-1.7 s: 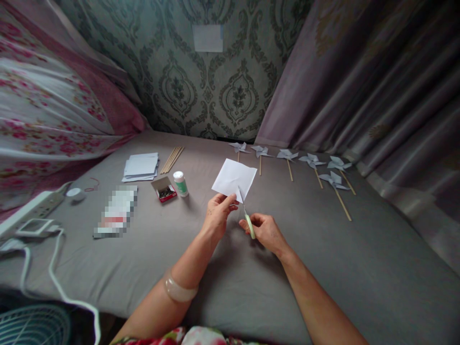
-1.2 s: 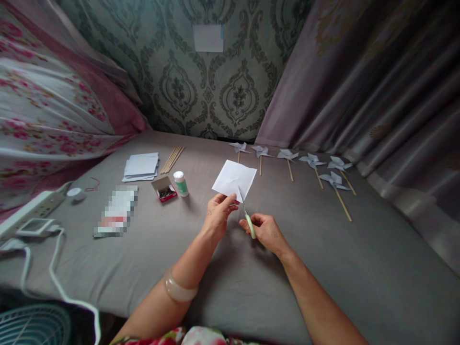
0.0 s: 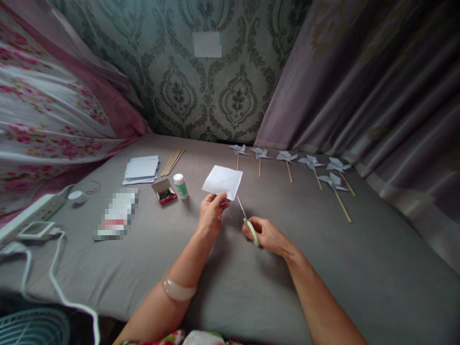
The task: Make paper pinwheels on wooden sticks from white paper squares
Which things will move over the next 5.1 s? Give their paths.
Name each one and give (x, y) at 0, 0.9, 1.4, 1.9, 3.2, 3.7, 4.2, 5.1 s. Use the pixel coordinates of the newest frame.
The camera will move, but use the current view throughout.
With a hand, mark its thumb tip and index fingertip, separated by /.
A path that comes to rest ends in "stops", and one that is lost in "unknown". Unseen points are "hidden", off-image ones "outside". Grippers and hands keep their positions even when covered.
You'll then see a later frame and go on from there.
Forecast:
white paper square: (223, 182) (255, 208) (256, 201) (257, 199) (230, 178) stops
scissors with pale green handles: (247, 221) (281, 200) (284, 200) (285, 202) (248, 222) stops
left hand: (229, 193)/(224, 197) (244, 208)/(245, 205) (252, 208)/(244, 209) (260, 214)/(252, 215) (235, 194)/(231, 196) stops
right hand: (240, 229)/(246, 233) (266, 206)/(275, 212) (269, 201)/(275, 202) (271, 200)/(276, 201) (239, 228)/(243, 240) stops

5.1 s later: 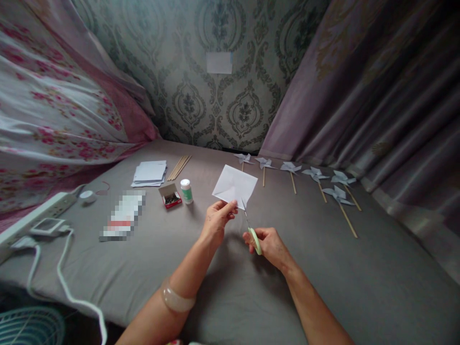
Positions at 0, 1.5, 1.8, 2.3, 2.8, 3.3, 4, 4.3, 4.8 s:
white paper square: (235, 186) (239, 188) (238, 189) (238, 189) (239, 190) (246, 197) (262, 206) (262, 205) (240, 190)
scissors with pale green handles: (250, 229) (252, 227) (252, 227) (253, 227) (252, 229) (289, 212) (291, 215) (291, 215) (267, 221)
left hand: (238, 201)/(235, 207) (243, 204)/(237, 210) (243, 204)/(237, 210) (243, 205)/(237, 209) (243, 204)/(236, 209) (238, 211)/(238, 209) (253, 211)/(250, 211) (261, 220)/(257, 218) (244, 204)/(236, 208)
right hand: (242, 234)/(249, 249) (243, 232)/(250, 246) (242, 233)/(252, 246) (243, 232)/(252, 246) (241, 234)/(251, 247) (274, 211)/(273, 217) (272, 215)/(282, 226) (274, 213)/(279, 225) (261, 218)/(256, 232)

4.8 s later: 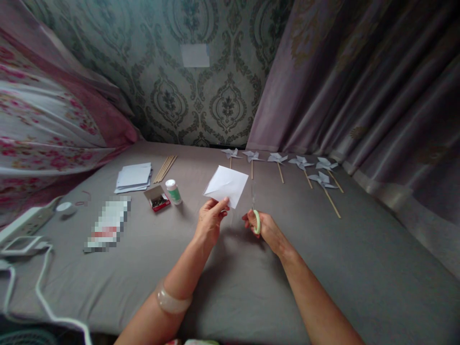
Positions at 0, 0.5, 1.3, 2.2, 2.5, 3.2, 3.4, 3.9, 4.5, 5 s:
scissors with pale green handles: (255, 213) (241, 227) (240, 225) (238, 223) (238, 223) stops
right hand: (248, 211)/(246, 225) (232, 229)/(237, 242) (230, 231)/(237, 243) (228, 231)/(237, 241) (228, 230)/(239, 242) (229, 230)/(239, 241) stops

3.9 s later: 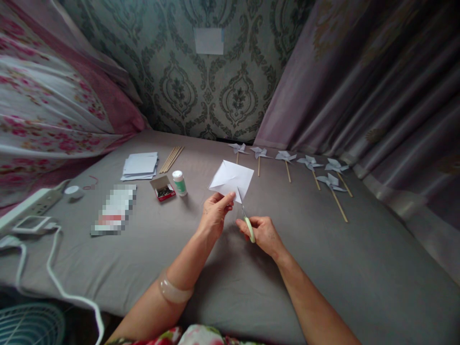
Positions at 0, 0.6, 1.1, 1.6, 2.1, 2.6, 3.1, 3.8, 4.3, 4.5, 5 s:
white paper square: (232, 180) (234, 180) (235, 180) (235, 180) (234, 180) (248, 200) (253, 202) (251, 188) (231, 176) stops
scissors with pale green handles: (247, 218) (247, 218) (247, 218) (247, 218) (245, 223) (282, 202) (279, 203) (282, 202) (246, 222) stops
left hand: (237, 194)/(229, 201) (239, 195)/(231, 201) (239, 195)/(230, 202) (238, 195)/(229, 202) (233, 192)/(227, 195) (238, 205)/(240, 203) (241, 200)/(238, 199) (251, 204)/(246, 204) (233, 193)/(227, 198) stops
right hand: (236, 224)/(245, 235) (236, 223)/(245, 235) (236, 222)/(247, 236) (237, 222)/(247, 235) (234, 228)/(243, 238) (270, 200)/(272, 215) (265, 207)/(274, 215) (267, 200)/(266, 211) (236, 224)/(240, 236) (235, 224)/(239, 238) (236, 224)/(242, 239)

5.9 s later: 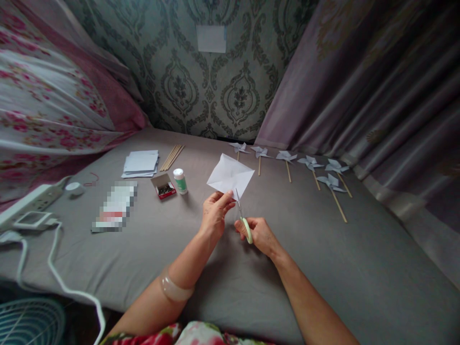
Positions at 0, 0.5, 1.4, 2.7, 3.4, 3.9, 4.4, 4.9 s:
white paper square: (231, 176) (230, 176) (230, 175) (238, 179) (239, 179) (228, 177) (241, 186) (250, 209)
scissors with pale green handles: (244, 219) (243, 218) (244, 218) (248, 216) (248, 216) (254, 232) (313, 233) (338, 245)
left hand: (234, 191)/(229, 198) (235, 191)/(228, 198) (234, 192)/(227, 198) (240, 195)/(234, 202) (236, 192)/(229, 200) (229, 188)/(224, 194) (236, 195)/(231, 195) (245, 206)/(241, 207)
right hand: (233, 224)/(241, 236) (232, 224)/(242, 237) (233, 223)/(241, 236) (237, 220)/(246, 233) (236, 220)/(245, 234) (243, 242)/(253, 249) (304, 239)/(319, 248) (328, 250)/(344, 264)

